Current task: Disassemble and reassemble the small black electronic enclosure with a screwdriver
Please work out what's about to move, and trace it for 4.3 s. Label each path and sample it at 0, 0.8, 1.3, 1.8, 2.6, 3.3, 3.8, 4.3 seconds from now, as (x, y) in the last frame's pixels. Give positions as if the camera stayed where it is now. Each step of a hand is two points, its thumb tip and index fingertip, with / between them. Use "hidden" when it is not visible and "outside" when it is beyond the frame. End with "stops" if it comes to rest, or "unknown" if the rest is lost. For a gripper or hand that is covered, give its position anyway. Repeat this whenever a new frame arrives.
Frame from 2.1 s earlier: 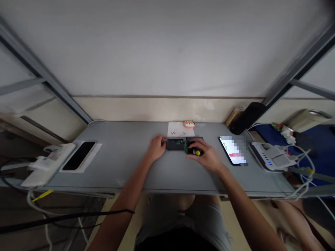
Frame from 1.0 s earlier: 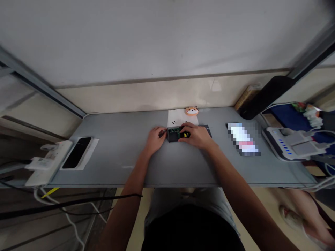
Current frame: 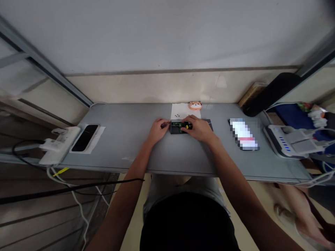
black and yellow screwdriver: (187, 126) (194, 121) (207, 113) (206, 113) (207, 115) (200, 120) stops
green circuit board: (177, 126) (184, 126) (184, 130) stops
left hand: (168, 125)/(170, 123) (184, 133)/(188, 118) (182, 135)/(185, 118) (181, 135)/(185, 120) (183, 132)/(183, 121) (179, 126)/(179, 127) stops
right hand: (182, 129)/(181, 123) (191, 120)/(188, 120) (221, 104)/(208, 111) (213, 104)/(207, 113) (219, 100)/(207, 113) (209, 105)/(201, 118) stops

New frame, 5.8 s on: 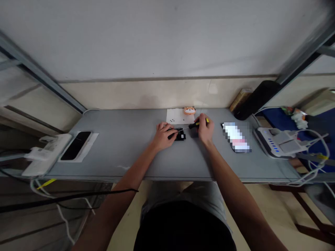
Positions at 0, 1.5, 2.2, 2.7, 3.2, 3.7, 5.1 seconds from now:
black and yellow screwdriver: (194, 125) (198, 123) (197, 123) (189, 110) (188, 118) stops
left hand: (176, 132)/(178, 133) (178, 130)/(179, 131) (178, 131)/(179, 132) (178, 132)/(178, 120) (180, 140)/(182, 126) (180, 140)/(181, 129) (180, 138)/(178, 136)
right hand: (201, 110)/(196, 123) (211, 109)/(202, 121) (207, 108)/(202, 118) (191, 99)/(191, 106) (188, 107)/(189, 114) (186, 109)/(187, 117) (188, 107)/(190, 113)

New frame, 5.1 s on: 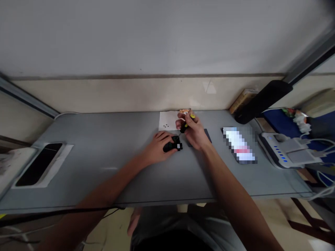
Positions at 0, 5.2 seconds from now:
black and yellow screwdriver: (184, 128) (191, 125)

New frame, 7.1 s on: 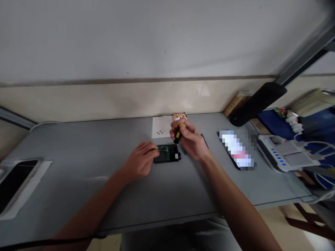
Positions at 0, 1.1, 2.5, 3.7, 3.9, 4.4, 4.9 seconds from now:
black and yellow screwdriver: (178, 135) (184, 131) (187, 130) (178, 130) (179, 131) (180, 131) (177, 133)
left hand: (153, 153)/(158, 160) (171, 158)/(172, 151) (171, 159)/(173, 152) (158, 143)/(160, 144) (157, 144)/(160, 144) (156, 144)/(159, 141) (155, 146)/(159, 148)
right hand: (181, 125)/(179, 130) (189, 113)/(183, 121) (188, 114)/(185, 125) (186, 115)/(180, 125) (186, 115)/(180, 125) (185, 117)/(182, 127) (180, 119)/(178, 129)

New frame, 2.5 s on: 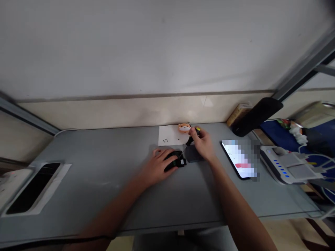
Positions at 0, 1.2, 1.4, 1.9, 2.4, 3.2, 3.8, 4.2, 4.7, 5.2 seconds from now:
black and yellow screwdriver: (191, 139) (183, 139) (183, 141) (184, 140) (181, 142) (171, 136) (180, 137) (172, 142) (172, 140) (186, 142)
left hand: (175, 166)/(178, 159) (164, 150)/(166, 152) (163, 151)/(166, 151) (162, 151)/(165, 149) (161, 153)/(165, 155) (162, 153)/(166, 155) (162, 155)/(166, 155) (161, 155)/(165, 155) (162, 155)/(166, 155) (164, 158)/(167, 156)
right hand: (191, 126)/(189, 134) (190, 127)/(185, 135) (190, 127)/(184, 135) (189, 128)/(186, 136) (185, 130)/(183, 138) (164, 129)/(167, 134) (175, 127)/(177, 134) (173, 128)/(174, 134) (178, 127)/(171, 133) (180, 138)/(178, 143)

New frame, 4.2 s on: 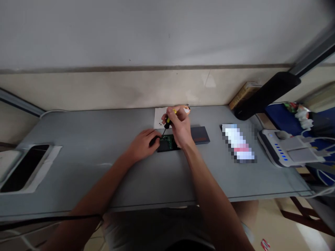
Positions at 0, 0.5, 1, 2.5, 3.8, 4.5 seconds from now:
black and yellow screwdriver: (168, 123) (167, 121) (183, 121) hidden (183, 120) (183, 125)
dark enclosure cover with red lettering: (199, 136) (199, 136) (199, 136) (173, 142) (170, 136) (167, 132)
left hand: (157, 138)/(161, 138) (158, 138)/(162, 138) (160, 141)/(163, 139) (166, 155)/(166, 128) (160, 136)/(163, 135) (144, 125)/(150, 130)
right hand: (168, 106)/(171, 114) (174, 105)/(167, 114) (176, 116)/(175, 124) unknown

